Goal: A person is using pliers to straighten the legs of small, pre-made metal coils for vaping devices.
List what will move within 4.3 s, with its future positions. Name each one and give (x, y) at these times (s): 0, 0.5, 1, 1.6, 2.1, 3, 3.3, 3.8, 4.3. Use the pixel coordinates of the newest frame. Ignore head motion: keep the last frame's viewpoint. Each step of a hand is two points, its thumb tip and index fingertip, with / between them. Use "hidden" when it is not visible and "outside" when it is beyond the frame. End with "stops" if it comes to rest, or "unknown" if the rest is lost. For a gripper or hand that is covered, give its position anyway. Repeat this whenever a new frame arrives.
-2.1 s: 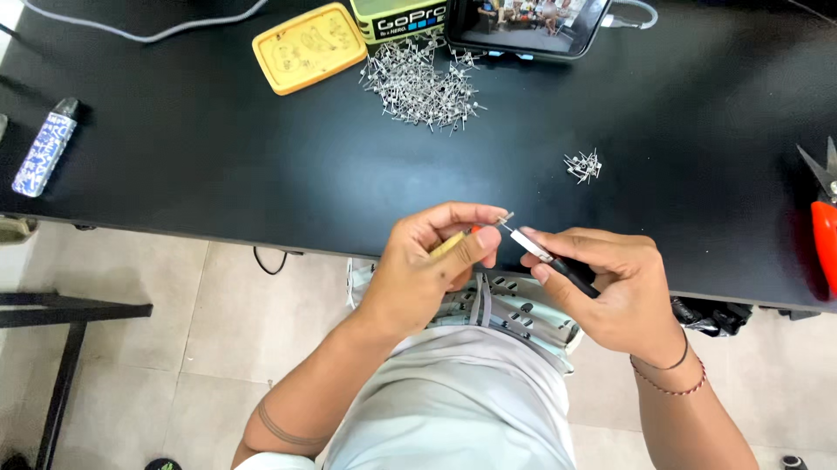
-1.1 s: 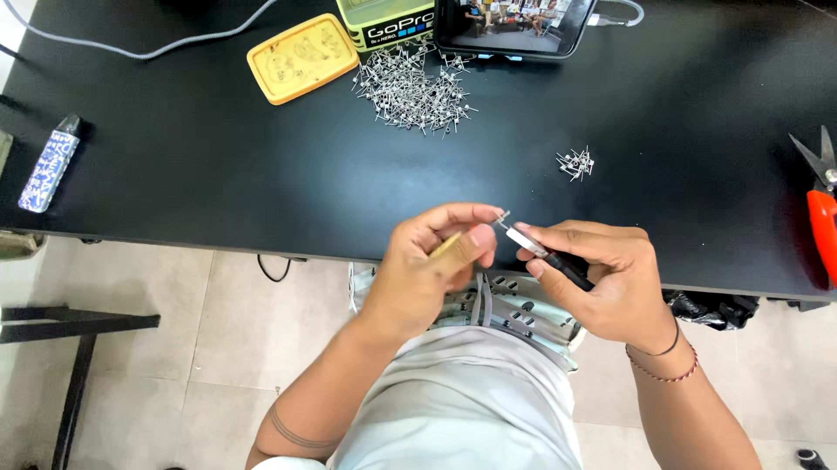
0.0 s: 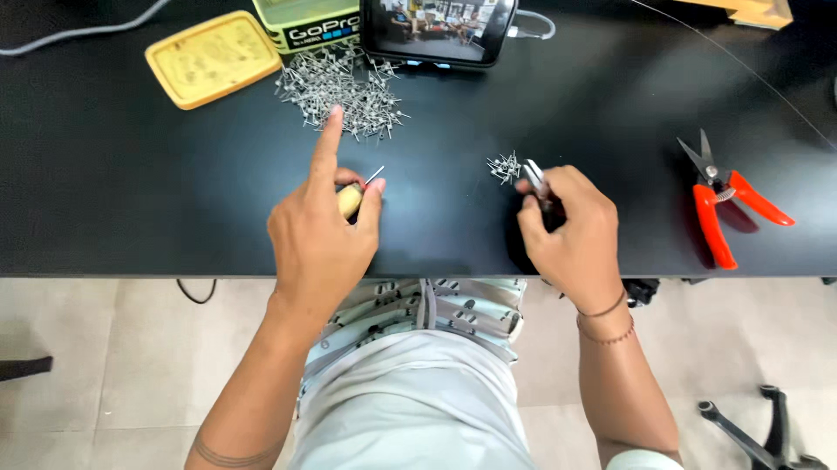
black-handled flat pliers: (545, 200) (522, 176) (522, 226) (495, 254) (489, 258) (481, 253) stops
wooden-handled coil rod tool: (351, 197) (355, 205) (415, 257) (385, 246) (387, 247) (379, 244) (382, 245) (387, 233) (394, 228)
small metal coil: hidden hidden (472, 229) (436, 216) (441, 220) (423, 208) (427, 210) (427, 196) (429, 198)
left hand: (377, 185)/(333, 113) (388, 195)/(374, 157) (457, 251)/(460, 228) (424, 223)/(435, 214) (427, 224)/(443, 220) (421, 232)/(426, 207) (423, 230)/(429, 207) (417, 211)/(419, 190) (417, 211)/(422, 196)
right hand: (538, 200)/(545, 214) (501, 162)/(515, 185) (485, 227)/(479, 229) (481, 263)/(469, 225) (467, 260)/(463, 223) (462, 254)/(459, 219) (458, 255)/(455, 220) (461, 255)/(456, 221) (466, 260)/(461, 225)

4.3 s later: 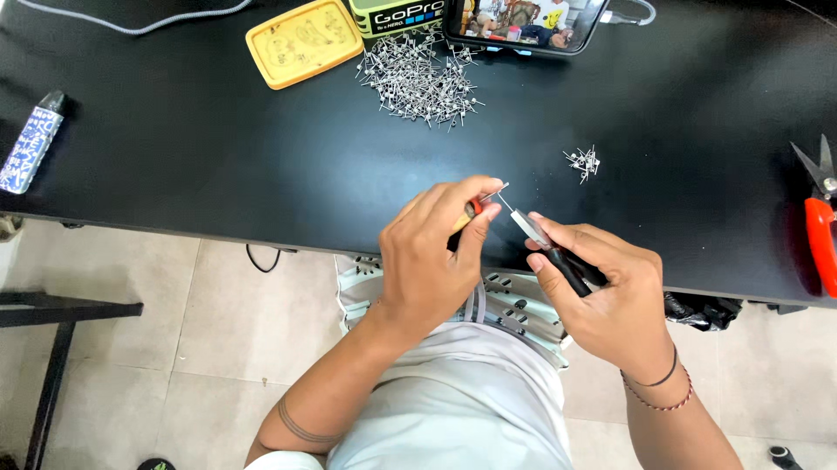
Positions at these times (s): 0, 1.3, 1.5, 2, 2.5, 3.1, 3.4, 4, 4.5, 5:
black-handled flat pliers: (552, 252) (561, 258) (564, 265) (564, 263) (638, 191) (613, 205) (608, 204) (615, 227) (595, 244) (562, 254)
wooden-handled coil rod tool: (464, 218) (468, 238) (469, 268) (464, 237) (418, 187) (443, 214) (458, 223) (500, 251) (482, 247) (456, 240)
small metal coil: (502, 191) (516, 209) (518, 225) (522, 213) hidden hidden hidden hidden hidden hidden
small metal coil: hidden hidden hidden hidden hidden hidden (573, 189) (560, 222) (544, 229) (514, 214)
left hand: (489, 202)/(496, 187) (509, 230)/(508, 210) (498, 234)/(515, 224) (519, 221)/(518, 205) (446, 178)/(408, 102) (475, 207)/(463, 159) (490, 215)/(483, 172) (549, 248)/(555, 221) (536, 241)/(536, 223) (505, 225)/(508, 212)
right hand: (532, 257)/(532, 221) (540, 258)/(535, 235) (540, 265)/(538, 244) (543, 262)/(540, 234) (627, 185)/(626, 197) (592, 198)/(583, 197) (584, 199)/(583, 194) (568, 220)/(559, 221) (553, 233)/(553, 221) (535, 254)/(540, 214)

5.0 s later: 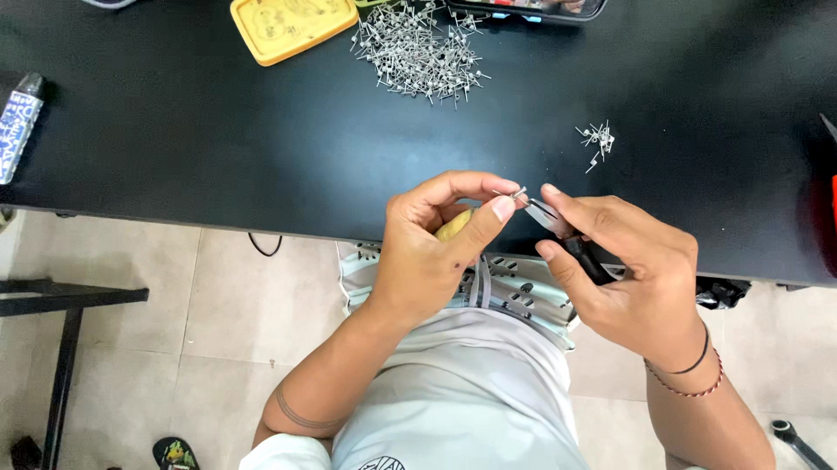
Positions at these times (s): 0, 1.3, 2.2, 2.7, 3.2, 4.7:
black-handled flat pliers: (572, 238) (568, 237) (567, 233) (571, 237) (573, 237) (705, 184)
wooden-handled coil rod tool: (456, 225) (458, 219) (477, 202) (482, 220) (470, 222) (464, 213)
small metal coil: (519, 195) (509, 180) (514, 171) (522, 186) (524, 191) (510, 182)
left hand: (509, 207)/(512, 193) (508, 208)/(514, 179) (495, 182)/(509, 169) (515, 204)/(517, 188) (521, 216)/(511, 166) (496, 195)/(505, 186)
right hand: (541, 238)/(547, 194) (543, 235)/(549, 197) (544, 237)/(546, 197) (547, 238)/(547, 202) (550, 238)/(549, 203) (696, 192)/(713, 171)

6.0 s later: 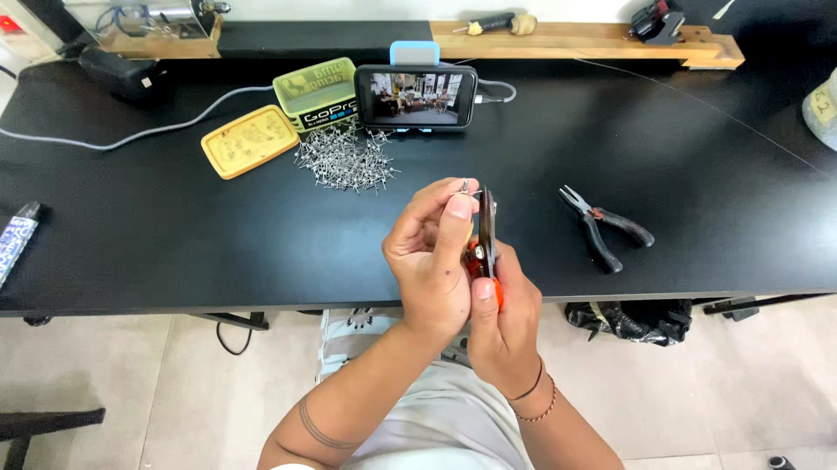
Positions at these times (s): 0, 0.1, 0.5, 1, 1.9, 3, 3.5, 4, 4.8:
black-handled flat pliers: (598, 218) (598, 218) (598, 218) (598, 218) (598, 218) (598, 218) (575, 224) (494, 218) (484, 251)
wooden-handled coil rod tool: (468, 236) (467, 239) hidden hidden (302, 245) (306, 249) (313, 245) (376, 263) (404, 272)
red-handled snips: (485, 258) (481, 258) (482, 259) (565, 252) (659, 216) stops
small metal coil: (466, 189) (466, 189) (473, 192) (414, 181) hidden hidden hidden hidden hidden
small metal coil: hidden hidden hidden hidden hidden hidden hidden (482, 217) (450, 244)
left hand: (461, 203)/(463, 197) (463, 205)/(464, 197) (466, 208)/(467, 196) (404, 195)/(409, 175) (326, 235)/(327, 220) (329, 238)/(331, 224) (338, 228)/(335, 203) (408, 254)/(408, 226) (439, 259)/(448, 239)
right hand: (486, 280)/(467, 252) (482, 279)/(463, 251) (480, 278)/(465, 265) (561, 270)/(541, 242) (424, 93)/(433, 57) (476, 80)/(472, 51) (591, 250)/(582, 201) (490, 214)/(484, 213) (455, 255)/(462, 246)

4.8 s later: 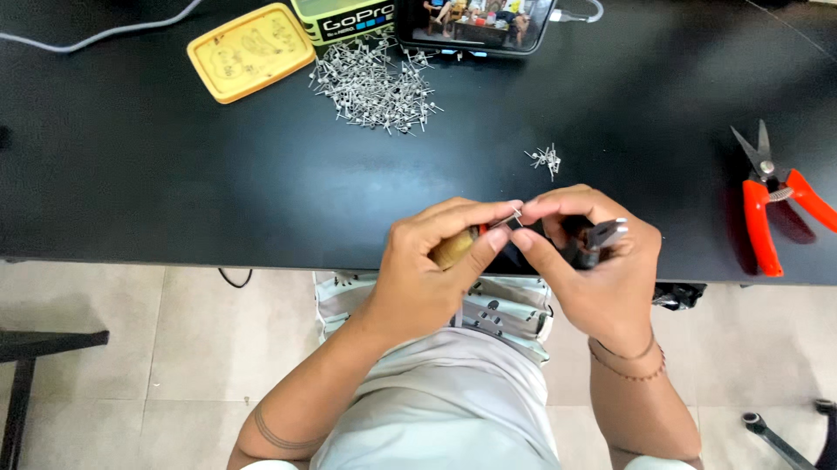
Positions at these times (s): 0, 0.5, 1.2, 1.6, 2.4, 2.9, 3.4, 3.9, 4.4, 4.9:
black-handled flat pliers: (590, 242) (533, 247) (521, 248) (537, 246) (519, 234) (521, 239) (529, 244) (533, 245) (534, 242) (539, 247)
wooden-handled coil rod tool: (456, 245) (423, 233) (426, 234) (420, 231) (427, 221) (435, 214) (440, 233) (435, 235) (437, 234) (450, 260)
small metal coil: (517, 214) (475, 203) (478, 206) (474, 204) (471, 185) (470, 184) (478, 198) (479, 201) (482, 199) (487, 212)
left hand: (505, 235)/(518, 209) (466, 215)/(469, 203) (467, 208)/(461, 219) (463, 207)/(466, 192) (458, 200)/(464, 178) (454, 194)/(464, 183) (467, 215)/(470, 199) (476, 222)/(462, 188) (481, 220)/(474, 193) (470, 222)/(483, 209)
right hand: (518, 227)/(530, 217) (510, 249)/(513, 207) (506, 259)/(503, 217) (516, 252)/(514, 212) (500, 245)/(497, 206) (504, 248)/(503, 210) (510, 247)/(509, 214) (510, 247)/(508, 214) (509, 245)/(507, 213) (513, 250)/(512, 228)

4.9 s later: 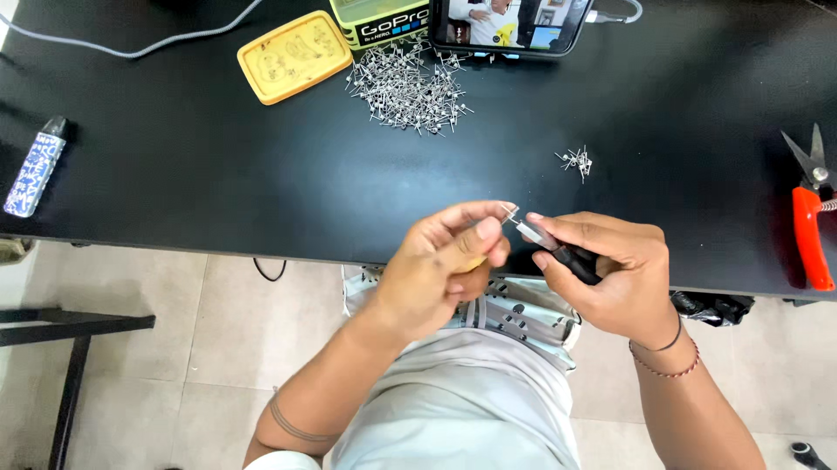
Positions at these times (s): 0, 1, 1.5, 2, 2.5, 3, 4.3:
black-handled flat pliers: (558, 248) (727, 199) (725, 200) (725, 200) (725, 200) (725, 200) (611, 178)
wooden-handled coil rod tool: (472, 261) (476, 244) (487, 223) (481, 221) (475, 218) (469, 215) (385, 193)
red-handled snips: (820, 201) (820, 201) outside (545, 252) (534, 256) (568, 252) (834, 212)
small metal coil: (511, 214) (492, 190) (485, 163) (509, 178) (530, 186) (515, 160) hidden
left hand: (493, 224)/(507, 211) (480, 204)/(488, 191) (482, 179)/(482, 165) (504, 193)/(504, 182) (519, 200)/(520, 195) (498, 175)/(500, 162) (415, 174)/(412, 152)
right hand: (537, 253)/(537, 232) (709, 199)/(723, 178) outside (556, 288)/(512, 242) (540, 286)/(511, 265) (579, 284)/(540, 239) (590, 179)/(583, 164)

